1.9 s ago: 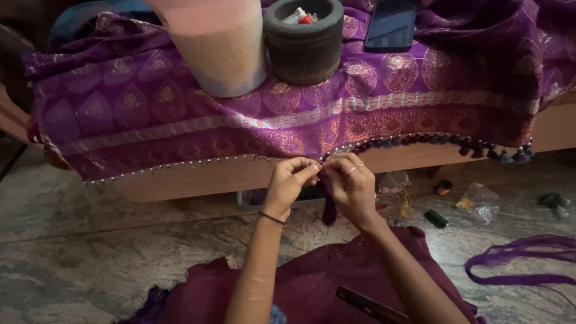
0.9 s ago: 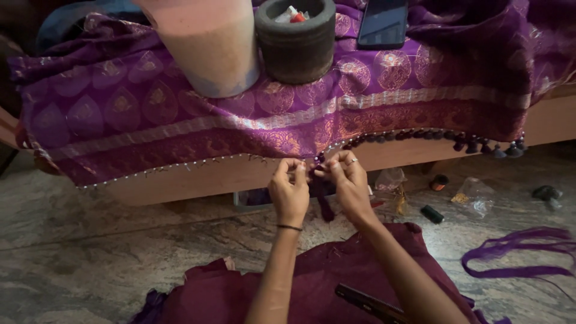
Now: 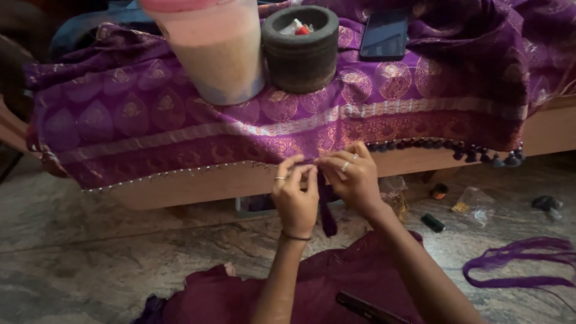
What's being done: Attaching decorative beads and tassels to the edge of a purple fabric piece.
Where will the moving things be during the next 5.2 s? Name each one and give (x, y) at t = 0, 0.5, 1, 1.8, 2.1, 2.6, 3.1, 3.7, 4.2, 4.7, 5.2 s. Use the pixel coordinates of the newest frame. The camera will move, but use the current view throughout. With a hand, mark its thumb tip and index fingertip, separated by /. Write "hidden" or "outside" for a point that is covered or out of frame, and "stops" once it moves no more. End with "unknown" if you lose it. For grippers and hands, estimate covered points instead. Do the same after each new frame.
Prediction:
purple tassel thread bundle: (326, 207) (321, 199) (320, 206) (332, 206) (340, 189) (344, 176) (321, 177) (331, 196) (320, 201) stops
left hand: (313, 168)/(310, 167) (311, 168)/(312, 168) (309, 169)/(312, 171) (320, 163)/(326, 175) (280, 157)/(286, 159) (297, 176)/(288, 169) (326, 170)/(324, 164) (319, 173)/(317, 167) stops
right hand: (322, 164)/(320, 160) (322, 173)/(319, 170) (317, 177)/(315, 170) (329, 160)/(328, 164) (359, 148)/(361, 152) (349, 151)/(348, 154) (337, 155)/(336, 157) (324, 170)/(329, 167) (335, 168)/(336, 161) (328, 170)/(326, 164) outside

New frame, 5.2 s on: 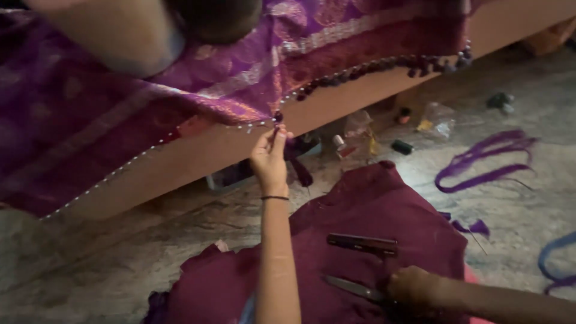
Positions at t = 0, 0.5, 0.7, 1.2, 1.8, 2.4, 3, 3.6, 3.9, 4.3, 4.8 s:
purple fabric with gold pattern: (234, 74) (232, 77) (235, 72) (231, 71) (234, 73) (245, 74) (254, 79) (253, 80) (257, 78) (251, 80) (254, 73)
purple tassel thread bundle: (295, 162) (293, 157) (295, 162) (287, 154) (298, 165) (300, 162) (308, 164) (314, 170) (308, 170) (299, 180) (294, 150)
black-handled scissors: (371, 293) (388, 292) (393, 293) (344, 198) (334, 195) (418, 308) hidden hidden hidden hidden hidden
left hand: (281, 131)/(282, 126) (281, 127)/(281, 120) (284, 127)/(283, 120) (278, 128)/(279, 121) (281, 131)/(281, 122) (287, 134)/(289, 128) (297, 144)/(299, 137) (299, 143)/(308, 140) (289, 145)/(296, 143) (288, 145)/(296, 142) (292, 142)/(287, 133)
right hand: (391, 294)/(395, 290) (429, 321)/(415, 296) (436, 317)/(424, 307) (358, 228)/(368, 236) (341, 218)/(350, 230) (428, 318)/(416, 302) (302, 138)/(302, 135) (304, 130)/(303, 134) (293, 135)/(288, 138) (318, 149)/(307, 132) (292, 130)/(284, 133)

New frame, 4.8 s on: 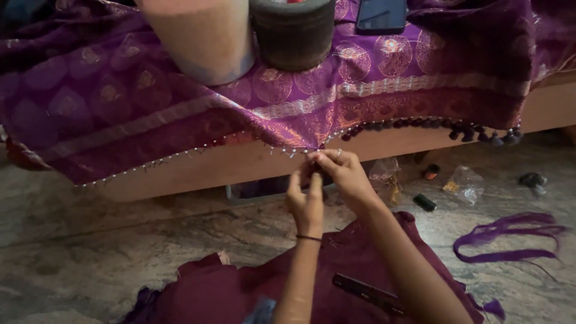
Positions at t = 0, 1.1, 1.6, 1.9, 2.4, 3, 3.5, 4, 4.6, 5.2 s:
purple fabric with gold pattern: (293, 99) (290, 104) (293, 102) (297, 109) (293, 110) (294, 111) (308, 120) (304, 110) (292, 113) (292, 112)
purple tassel thread bundle: (317, 178) (318, 196) (326, 192) (330, 192) (324, 205) (314, 181) (319, 203) (309, 182) (321, 203) (320, 216)
plastic container with pink lid: (203, 36) (203, 36) (203, 36) (203, 36) (203, 36) (197, 18) (176, 4) stops
left hand: (316, 171)/(312, 160) (317, 176)/(312, 172) (316, 174)/(312, 163) (317, 164)/(327, 160) (322, 168)/(323, 166) (325, 172)/(324, 171) (322, 168)/(325, 168) (322, 168)/(322, 168) (317, 174)/(310, 190) (319, 174)/(312, 180)
right hand: (318, 159)/(309, 160) (322, 165)/(321, 169) (318, 160)/(311, 163) (323, 171)/(314, 175) (323, 177)/(314, 175) (251, 114)/(232, 59) (220, 93)/(193, 72) (212, 96)/(213, 99) (206, 103)/(203, 101) (197, 98)/(199, 97)

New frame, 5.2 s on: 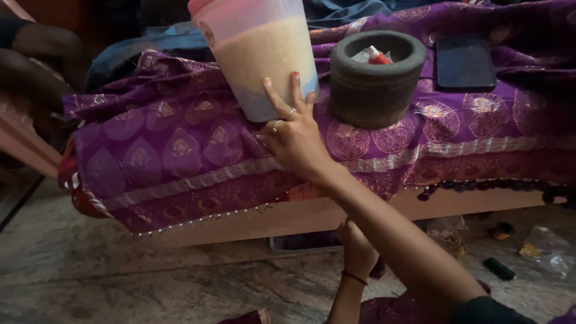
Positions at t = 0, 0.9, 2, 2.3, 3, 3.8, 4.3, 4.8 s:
purple fabric with gold pattern: (356, 155) (361, 158) (356, 154) (361, 150) (353, 153) (350, 141) (348, 145) (355, 147)
purple tassel thread bundle: (378, 266) (368, 272) (372, 265) (375, 259) (372, 262) (379, 238) (382, 244) (385, 243)
plastic container with pink lid: (261, 54) (285, 96) stops
left hand: (378, 220)/(368, 225) (378, 221)/(374, 218) (375, 217)/(369, 227) (372, 218)/(369, 230) (364, 223)/(360, 219) (373, 204)/(372, 202) (377, 207)/(379, 204) (379, 210)/(381, 208)
right hand: (263, 137)/(265, 136) (312, 183)/(310, 178) (313, 162)/(308, 164) (320, 162)/(318, 160) (318, 185)/(315, 185) outside outside outside

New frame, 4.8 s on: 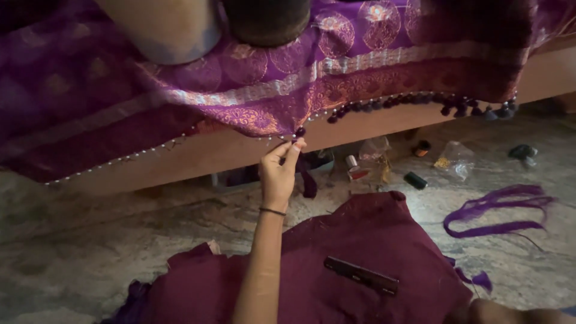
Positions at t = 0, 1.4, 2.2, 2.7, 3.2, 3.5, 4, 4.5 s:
purple tassel thread bundle: (306, 176) (295, 163) (297, 162) (292, 165) (292, 162) (288, 162) (312, 178) (306, 178)
left hand: (297, 143)/(302, 142) (303, 151)/(298, 148) (304, 146)/(301, 146) (301, 148)/(308, 145) (300, 147)/(295, 144) (295, 148)/(294, 147) (315, 149)/(304, 147) (303, 148)/(303, 152)
right hand: (430, 300)/(426, 300) (285, 151)/(292, 144) (281, 129)/(287, 131) (309, 148)/(299, 141) (280, 133)/(281, 130) (302, 139)/(298, 135) (315, 152)/(307, 143) (311, 137)/(309, 139)

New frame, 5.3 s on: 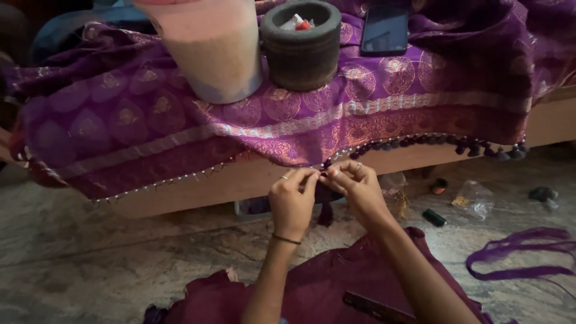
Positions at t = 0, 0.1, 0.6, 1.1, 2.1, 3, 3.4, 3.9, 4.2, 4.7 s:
purple fabric with gold pattern: (299, 115) (298, 114) (303, 112) (300, 117) (299, 115) (299, 119) (298, 115) (295, 109) (286, 107) (273, 104)
purple tassel thread bundle: (325, 203) (328, 202) (335, 207) (325, 199) (324, 197) (326, 196) (325, 205) (326, 184) (324, 182) (320, 177)
left hand: (315, 174)/(315, 169) (316, 174)/(317, 172) (323, 177)/(320, 175) (316, 175)/(317, 176) (315, 171)/(312, 169) (309, 168)/(313, 173) (313, 157)/(318, 176) (313, 167)/(303, 152) (326, 158)/(307, 162) (302, 147)/(298, 153)
right hand: (332, 172)/(329, 172) (330, 174)/(328, 174) (333, 175)/(328, 170) (333, 179)/(330, 177) (325, 167)/(323, 162) (339, 161)/(338, 161) (335, 154)/(333, 158) (341, 212)/(344, 210) outside outside

